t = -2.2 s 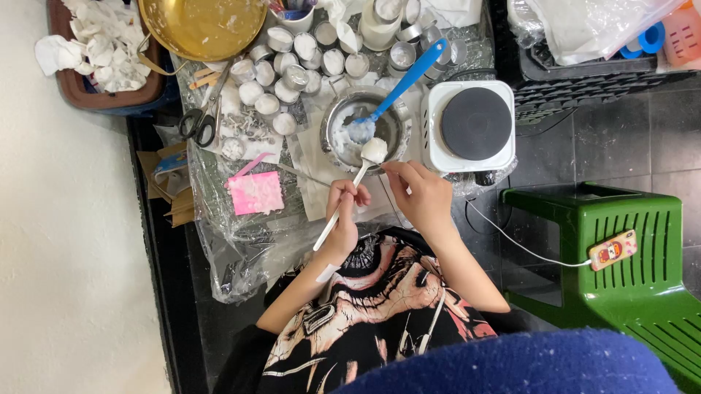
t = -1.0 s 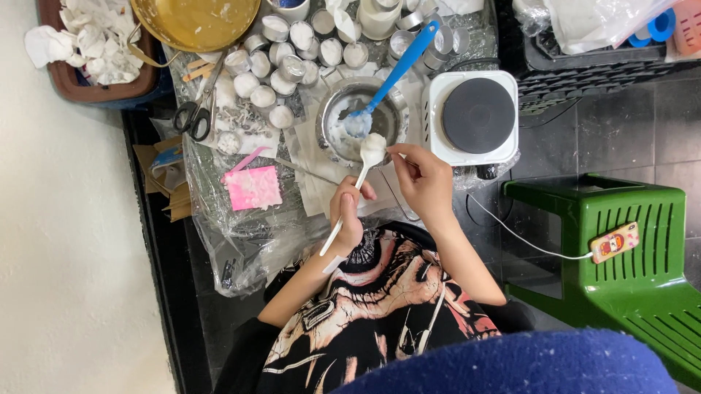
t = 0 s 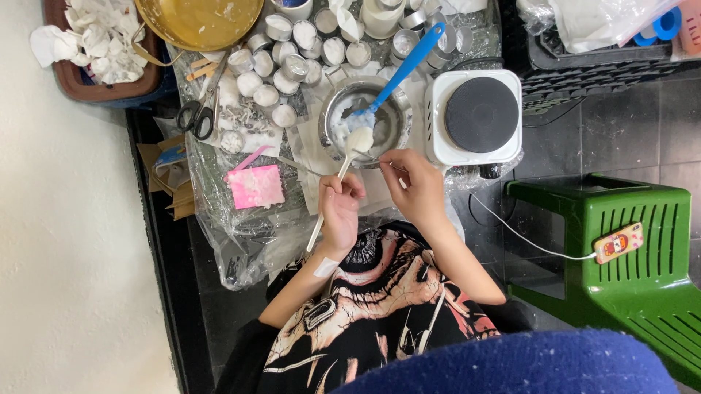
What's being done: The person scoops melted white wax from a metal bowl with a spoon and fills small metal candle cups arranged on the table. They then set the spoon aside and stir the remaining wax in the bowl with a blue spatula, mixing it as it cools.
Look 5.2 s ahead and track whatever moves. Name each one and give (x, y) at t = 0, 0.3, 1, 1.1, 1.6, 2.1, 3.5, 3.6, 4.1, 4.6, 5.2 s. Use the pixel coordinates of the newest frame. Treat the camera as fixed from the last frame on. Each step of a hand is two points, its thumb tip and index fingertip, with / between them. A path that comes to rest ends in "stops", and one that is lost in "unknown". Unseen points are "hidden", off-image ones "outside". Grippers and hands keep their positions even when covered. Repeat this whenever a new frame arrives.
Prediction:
white plastic spoon: (342, 175) (343, 176) (345, 178) (345, 178) (346, 180) (346, 180) (361, 187) (361, 186) (354, 186) (346, 177) (354, 177)
thin metal pick: (371, 162) (378, 158) (371, 162) (372, 162) (377, 142) (392, 143) (376, 139) (383, 134) (379, 137) (375, 155) (374, 149)
left hand: (330, 188)/(339, 191) (329, 193)/(336, 195) (335, 192)/(343, 196) (334, 191)/(342, 197) (335, 194)/(344, 198) (343, 193)/(349, 197) (363, 209)/(360, 200) (362, 209)/(359, 200) (354, 203)/(354, 196) (351, 197)/(356, 188) (360, 193)/(363, 195)
right hand: (385, 163)/(387, 157) (388, 159)/(390, 153) (384, 166)/(385, 158) (385, 164)/(385, 158) (391, 153)/(391, 147) (403, 151)/(404, 146) (393, 148)/(394, 141) (397, 142)/(397, 137) (391, 148)/(394, 140) (389, 159)/(390, 154) (389, 156)/(390, 150)

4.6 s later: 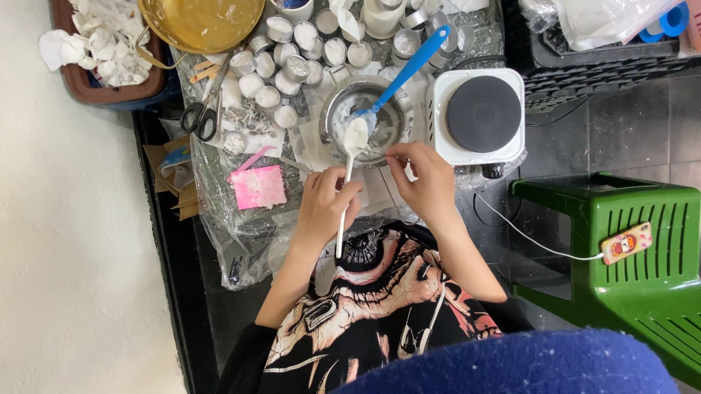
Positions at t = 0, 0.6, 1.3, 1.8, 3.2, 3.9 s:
thin metal pick: (377, 153) (376, 147) (386, 135) (387, 126) (371, 137) (393, 115)
right hand: (391, 157)/(392, 152) (391, 154)/(392, 148) (398, 142)/(398, 137) (398, 133)/(399, 129) (386, 142)/(384, 137) (414, 118)/(410, 114)

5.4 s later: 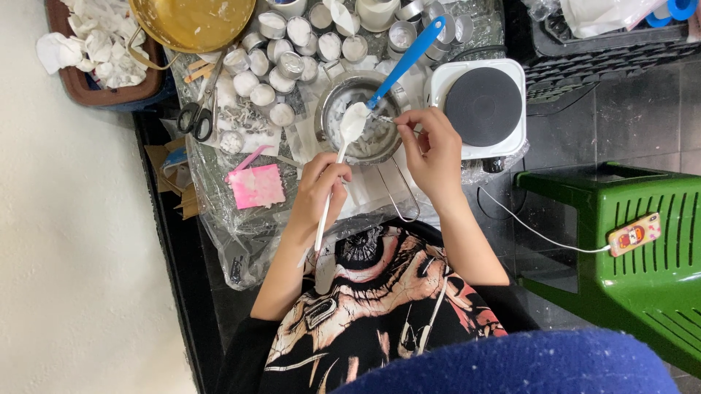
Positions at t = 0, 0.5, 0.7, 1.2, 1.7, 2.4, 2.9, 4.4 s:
white plastic spoon: (340, 161) (342, 160) (349, 157) (355, 155) (357, 148) (361, 162) (350, 164) (348, 164)
thin metal pick: (384, 118) (377, 130) (379, 132) (387, 126) (372, 140) (389, 127) (380, 132) (376, 139)
left hand: (340, 181)/(346, 178) (342, 176)/(348, 175) (350, 176)/(356, 172) (359, 176)/(362, 170) (362, 171)/(363, 158) (365, 181)/(369, 177) (353, 183)/(356, 180) (349, 176)/(357, 166)
right hand: (403, 126)/(402, 121) (392, 136)/(391, 130) (392, 140)/(391, 134) (400, 139)/(400, 132) (384, 148)/(383, 140) (395, 138)/(392, 130) (393, 141)/(394, 136) (395, 146)/(393, 141)

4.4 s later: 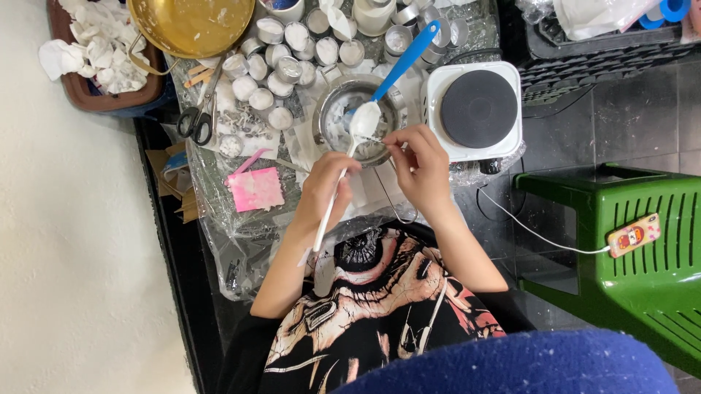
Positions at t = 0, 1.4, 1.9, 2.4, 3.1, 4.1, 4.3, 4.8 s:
white plastic spoon: (346, 164) (317, 109) (320, 114) (317, 107) (283, 108) (312, 136) (327, 139) (337, 144)
thin metal pick: (373, 139) (365, 122) (371, 119) (364, 120) (376, 114) (383, 109) (369, 127) (369, 128)
left hand: (347, 177)/(355, 167) (337, 109)/(337, 130) (337, 111)/(337, 130) (338, 103)/(338, 122) (298, 100)/(314, 116) (322, 126)/(334, 124) (332, 133)/(339, 129) (341, 139)/(347, 131)
right hand: (392, 146)/(390, 141) (389, 113)/(385, 111) (391, 115)/(387, 114) (390, 116)/(378, 112) (395, 115)/(390, 110) (395, 120)/(397, 113) (378, 136)/(380, 128) (379, 140)/(378, 133)

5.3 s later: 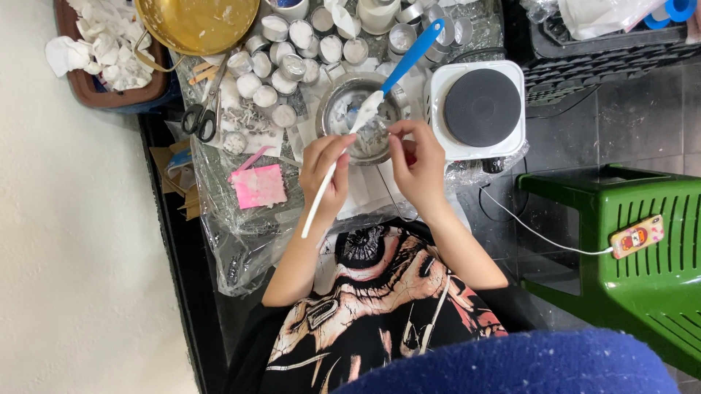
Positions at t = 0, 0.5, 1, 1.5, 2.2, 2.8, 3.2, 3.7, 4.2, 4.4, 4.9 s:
thin metal pick: (382, 127) (377, 130) (393, 121) (373, 105) (362, 130) (368, 128) (384, 112) (370, 137) (383, 121) (374, 136) (368, 131)
left hand: (346, 150)/(349, 136) (335, 148)/(338, 136) (338, 147)/(341, 133) (337, 146)/(345, 133) (332, 152)/(339, 138) (326, 156)/(333, 152) (328, 157)/(336, 154) (337, 157)/(344, 145) (352, 162)/(351, 154) stops
right hand: (392, 139)/(394, 133) (387, 140)/(390, 134) (405, 135)/(408, 128) (367, 129)/(373, 117) (376, 138)/(377, 133) (383, 134)/(384, 128) (396, 121)/(394, 119) (384, 141)/(385, 137) (399, 126)/(398, 124) (391, 140)/(387, 136) (384, 136)/(383, 132)

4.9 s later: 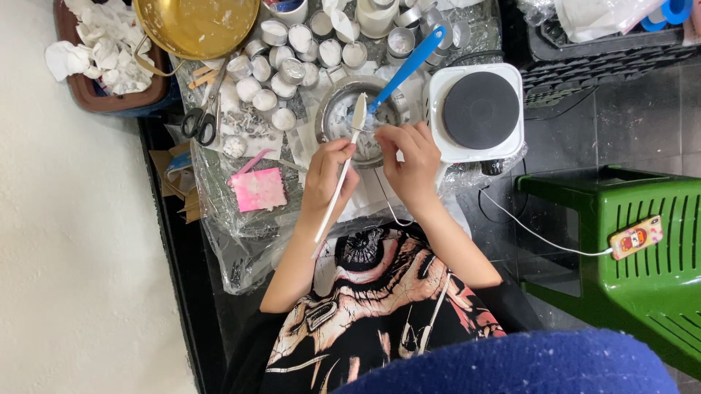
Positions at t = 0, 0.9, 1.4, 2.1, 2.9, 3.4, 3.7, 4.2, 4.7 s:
white plastic spoon: (347, 161) (354, 165) (352, 167) (338, 163) (311, 162) (317, 169) (316, 169) (264, 156) (217, 92)
thin metal pick: (366, 132) (374, 127) (368, 125) (381, 115) (368, 137) (375, 129) (382, 134) (377, 136) hidden
left hand: (350, 165)/(349, 150) (354, 173)/(359, 155) (352, 170)/(355, 154) (337, 172)/(345, 152) (317, 164)/(320, 159) (324, 169)/(329, 163) (328, 168)/(331, 162) (278, 142)/(279, 133) (231, 98)/(195, 80)
right hand: (381, 137)/(380, 133) (390, 133)/(387, 131) (378, 141)/(378, 117) (402, 129)/(392, 118) (374, 139)/(385, 134) (380, 136)/(375, 121) (376, 135)/(381, 132) (387, 138)/(388, 132) (351, 123)/(333, 114)

